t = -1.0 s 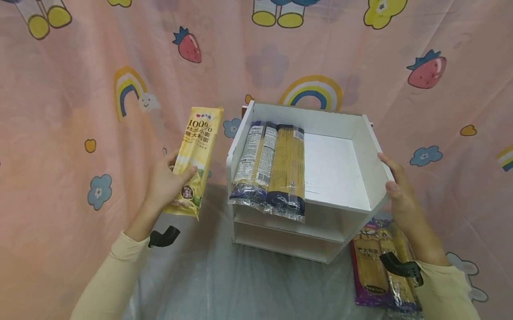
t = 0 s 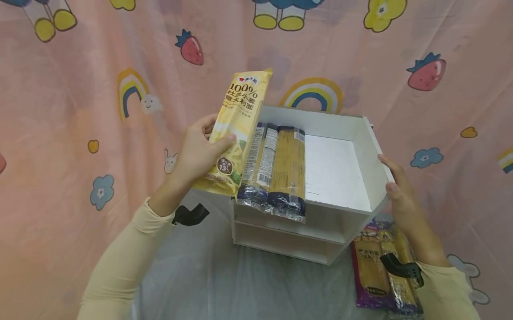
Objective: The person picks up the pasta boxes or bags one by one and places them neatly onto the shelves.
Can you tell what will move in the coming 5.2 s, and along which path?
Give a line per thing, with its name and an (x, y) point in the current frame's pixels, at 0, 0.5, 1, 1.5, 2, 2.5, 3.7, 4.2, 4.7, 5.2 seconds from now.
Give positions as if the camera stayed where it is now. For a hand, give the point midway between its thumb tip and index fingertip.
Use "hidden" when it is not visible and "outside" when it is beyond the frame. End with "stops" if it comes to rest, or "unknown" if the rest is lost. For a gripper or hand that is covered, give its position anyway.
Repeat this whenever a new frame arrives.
yellow pasta bag: (235, 132) (263, 140) (301, 156) (317, 181) (317, 182) (318, 182) (321, 176) stops
left hand: (240, 125) (269, 126) (306, 138) (322, 165) (325, 171) (326, 191) (331, 190) (314, 170) (254, 148) (245, 157)

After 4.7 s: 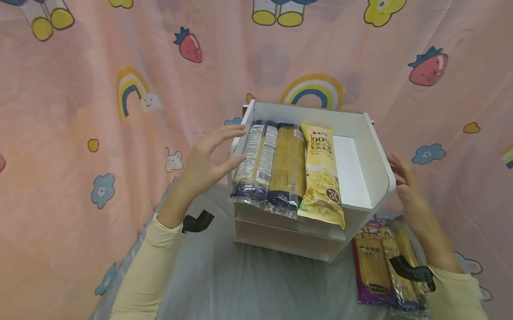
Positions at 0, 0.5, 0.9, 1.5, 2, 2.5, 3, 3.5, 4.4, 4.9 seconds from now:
clear spaghetti pack with navy ends: (406, 248) (406, 248) (406, 248) (406, 248) (406, 248) (407, 255) (409, 256) (411, 256) (413, 256) (417, 252)
left hand: (253, 146) (244, 155) stops

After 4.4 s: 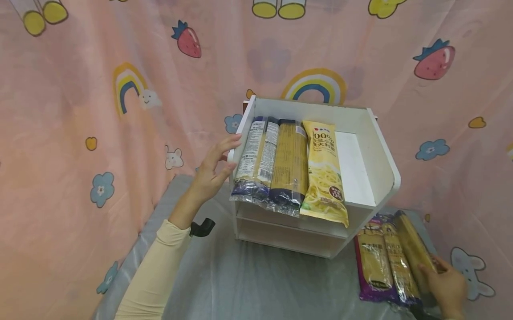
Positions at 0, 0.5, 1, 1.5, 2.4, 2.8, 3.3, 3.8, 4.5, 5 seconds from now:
clear spaghetti pack with navy ends: (417, 254) (421, 250) (436, 225) (442, 194) (437, 158) (425, 132) (401, 131) (354, 175) stops
right hand: (432, 260) (441, 250) (455, 230) (466, 200) (463, 163) (452, 135) (421, 132) (408, 132) (354, 183) (350, 200)

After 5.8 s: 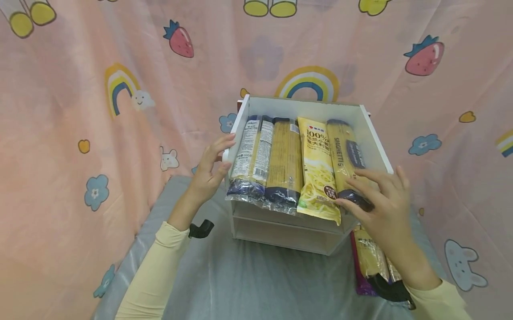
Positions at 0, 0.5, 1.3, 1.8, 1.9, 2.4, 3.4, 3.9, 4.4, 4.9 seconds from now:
purple and pink spaghetti bag: (368, 255) (368, 255) (368, 255) (368, 255) (368, 255) (369, 253) (369, 250) (383, 239) (423, 217) (453, 207)
right hand: (349, 190) (357, 197) (409, 191) (391, 226) (387, 231) (374, 242) (372, 243) (390, 233) (430, 210) (463, 190)

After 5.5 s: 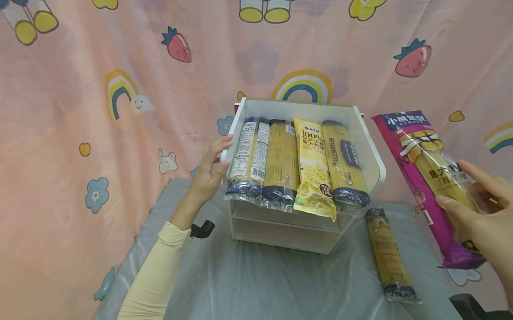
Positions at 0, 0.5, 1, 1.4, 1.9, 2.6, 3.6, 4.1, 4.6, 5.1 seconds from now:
purple and pink spaghetti bag: (434, 187) (422, 169) (379, 169) (338, 193) (305, 239) (293, 260) (326, 249) (337, 244) (335, 240) (333, 240)
right hand: (458, 177) (449, 162) (408, 167) (368, 203) (328, 240) (308, 259) (335, 244) (345, 238) (341, 234) (332, 238)

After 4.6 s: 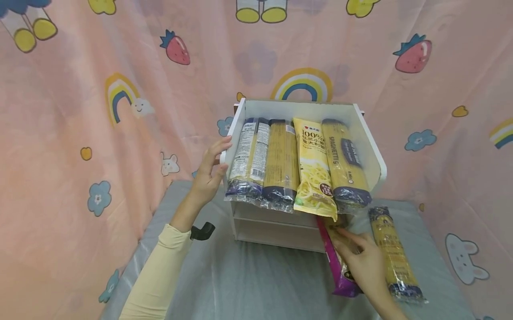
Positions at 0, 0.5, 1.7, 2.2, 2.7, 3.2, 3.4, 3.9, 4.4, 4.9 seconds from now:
purple and pink spaghetti bag: (337, 240) (335, 239) (335, 235) (336, 235) (331, 231) (328, 228) stops
right hand: (343, 233) (334, 238) (343, 237) (348, 255) (341, 258) (332, 255) (335, 252) (340, 245) (339, 243) (345, 244)

